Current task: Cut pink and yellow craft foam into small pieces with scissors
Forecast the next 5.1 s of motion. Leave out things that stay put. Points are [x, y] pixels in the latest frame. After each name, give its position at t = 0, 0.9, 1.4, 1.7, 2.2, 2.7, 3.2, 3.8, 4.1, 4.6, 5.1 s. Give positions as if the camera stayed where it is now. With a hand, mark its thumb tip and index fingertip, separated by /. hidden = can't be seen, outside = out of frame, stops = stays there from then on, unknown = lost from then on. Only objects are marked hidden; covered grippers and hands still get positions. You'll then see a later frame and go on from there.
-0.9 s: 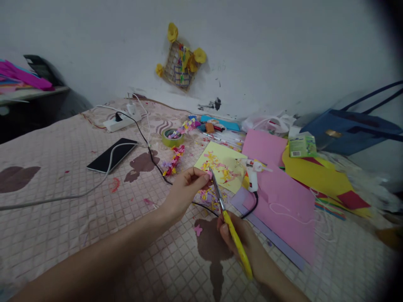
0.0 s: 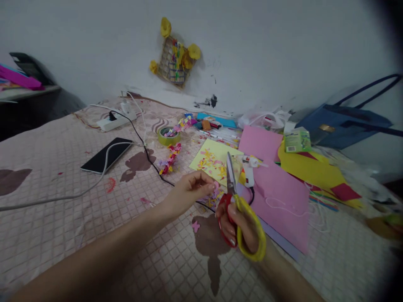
scissors with yellow and red handles: [235, 200] [246, 198] [244, 199] [243, 199] [224, 210] [221, 211] [221, 211] [222, 211] [222, 211] [225, 208] [236, 198]
small pink foam piece: [215, 185] [224, 205] [220, 206] [218, 196] [208, 173] [206, 171] [206, 172] [207, 172] [206, 172] [205, 171] [218, 211]
left hand: [219, 186]/[215, 189] [224, 198]/[223, 203] [226, 206]/[219, 215] [222, 197]/[216, 204] [209, 172]/[208, 177] [208, 171]/[206, 176] [207, 172]/[207, 177] [208, 172]/[207, 177] [209, 171]/[207, 177] [207, 171]/[206, 177] [224, 212]/[217, 216]
right hand: [227, 207]/[220, 219] [228, 205]/[231, 212] [224, 206]/[225, 214] [230, 206]/[225, 214] [216, 219]/[212, 225] [212, 221]/[215, 228] [212, 220]/[214, 227] [212, 219]/[219, 229] [213, 220]/[220, 229] [217, 218]/[220, 228] [219, 209]/[219, 214]

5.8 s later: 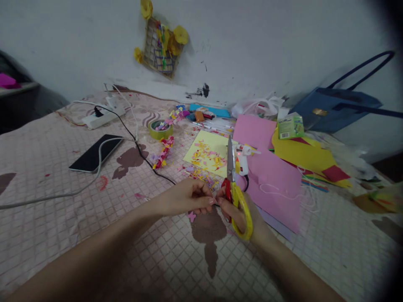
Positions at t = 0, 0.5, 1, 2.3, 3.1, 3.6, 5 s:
scissors with yellow and red handles: [232, 186] [222, 193] [217, 199] [233, 182] [235, 186] [225, 197] [224, 201]
small pink foam piece: [215, 201] [204, 169] [198, 162] [211, 195] [216, 197] [200, 167] [199, 166]
left hand: [219, 202]/[213, 206] [205, 168]/[204, 173] [199, 162]/[198, 169] [215, 193]/[208, 199] [221, 196]/[213, 200] [202, 168]/[199, 171] [202, 168]/[197, 172]
right hand: [217, 199]/[217, 204] [216, 201]/[216, 217] [209, 207]/[210, 217] [217, 195]/[215, 198] [216, 195]/[221, 203] [220, 205]/[218, 212] [219, 215]/[225, 223]

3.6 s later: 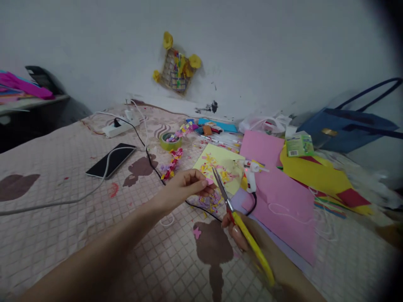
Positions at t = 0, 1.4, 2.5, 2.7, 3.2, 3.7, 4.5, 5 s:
right hand: [228, 223]/[226, 231] [227, 234]/[233, 244] [227, 235]/[233, 241] [226, 236]/[232, 241] [227, 233]/[230, 237] [230, 213]/[236, 238] [230, 216]/[234, 246] [232, 216]/[235, 244]

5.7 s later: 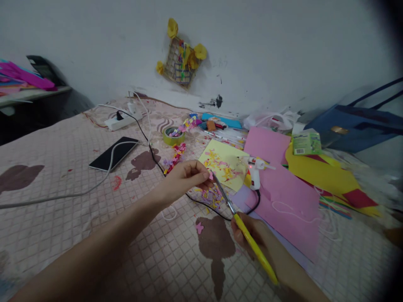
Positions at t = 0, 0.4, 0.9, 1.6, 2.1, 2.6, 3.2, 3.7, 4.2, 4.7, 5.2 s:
scissors with yellow and red handles: [236, 216] [236, 216] [237, 217] [244, 200] [249, 197] [242, 199] [240, 203] [231, 211] stops
small pink foam piece: [210, 176] [209, 176] [208, 177] [220, 189] [228, 203] [225, 207] [220, 190] [213, 175] stops
left hand: [213, 175]/[208, 178] [213, 174]/[208, 177] [214, 177]/[207, 179] [222, 190]/[216, 192] [231, 201]/[226, 205] [229, 207]/[222, 208] [222, 186]/[217, 190] [213, 175]/[211, 178] stops
right hand: [235, 213]/[238, 234] [231, 216]/[237, 235] [240, 218]/[242, 230] [227, 215]/[224, 214] [227, 204]/[228, 211] [225, 210]/[228, 216] [233, 210]/[232, 225] [224, 218]/[230, 233] [221, 220]/[229, 231] [221, 221]/[229, 232] [223, 219]/[226, 230]

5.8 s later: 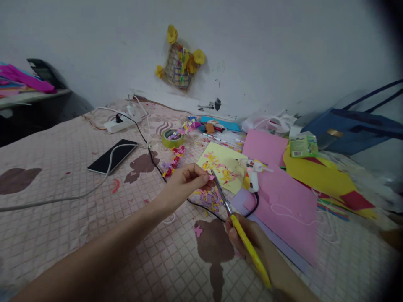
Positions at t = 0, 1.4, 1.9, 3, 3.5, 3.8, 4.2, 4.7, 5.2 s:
scissors with yellow and red handles: [232, 216] [236, 219] [236, 218] [285, 195] stops
small pink foam piece: [211, 178] [210, 180] [209, 179] [218, 197] stops
left hand: [212, 177]/[209, 180] [213, 181]/[207, 182] [212, 180]/[206, 182] [221, 196]/[215, 199] [219, 198]/[217, 200] [223, 199]/[218, 204] [224, 199]/[219, 205] [223, 201]/[219, 204] [222, 196]/[217, 203]
right hand: [233, 217]/[237, 243] [237, 209]/[240, 241] [230, 228]/[235, 238] [256, 195]/[250, 194] [222, 198]/[221, 205] [225, 196]/[225, 202] [225, 200]/[222, 206] stops

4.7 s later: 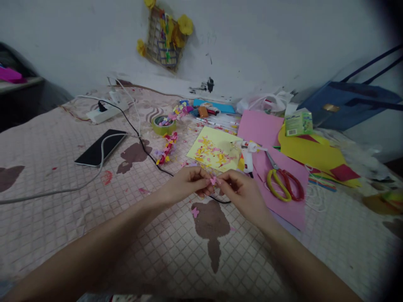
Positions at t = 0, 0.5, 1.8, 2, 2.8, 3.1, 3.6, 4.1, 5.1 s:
small pink foam piece: [213, 180] [213, 180] [190, 151] [189, 150] [185, 183] [183, 183] [183, 188] [182, 195] [186, 192]
white string loop with pink tab: hidden hidden [158, 203] [158, 203] [158, 203] [158, 203] [158, 203] [189, 209] [207, 218]
left hand: [216, 183]/[212, 186] [216, 178]/[211, 185] [190, 151]/[186, 153] [189, 152]/[185, 153] [185, 188]/[183, 190] [181, 182]/[181, 184] [145, 192]/[146, 194] [183, 209]/[180, 212] [192, 212]/[192, 213]
right hand: [218, 180]/[216, 187] [216, 182]/[217, 188] [231, 169]/[230, 177] [243, 164]/[242, 170] [233, 174]/[233, 179] [231, 175]/[231, 181] [227, 177]/[228, 183] [194, 215]/[189, 186] [229, 190]/[226, 189]

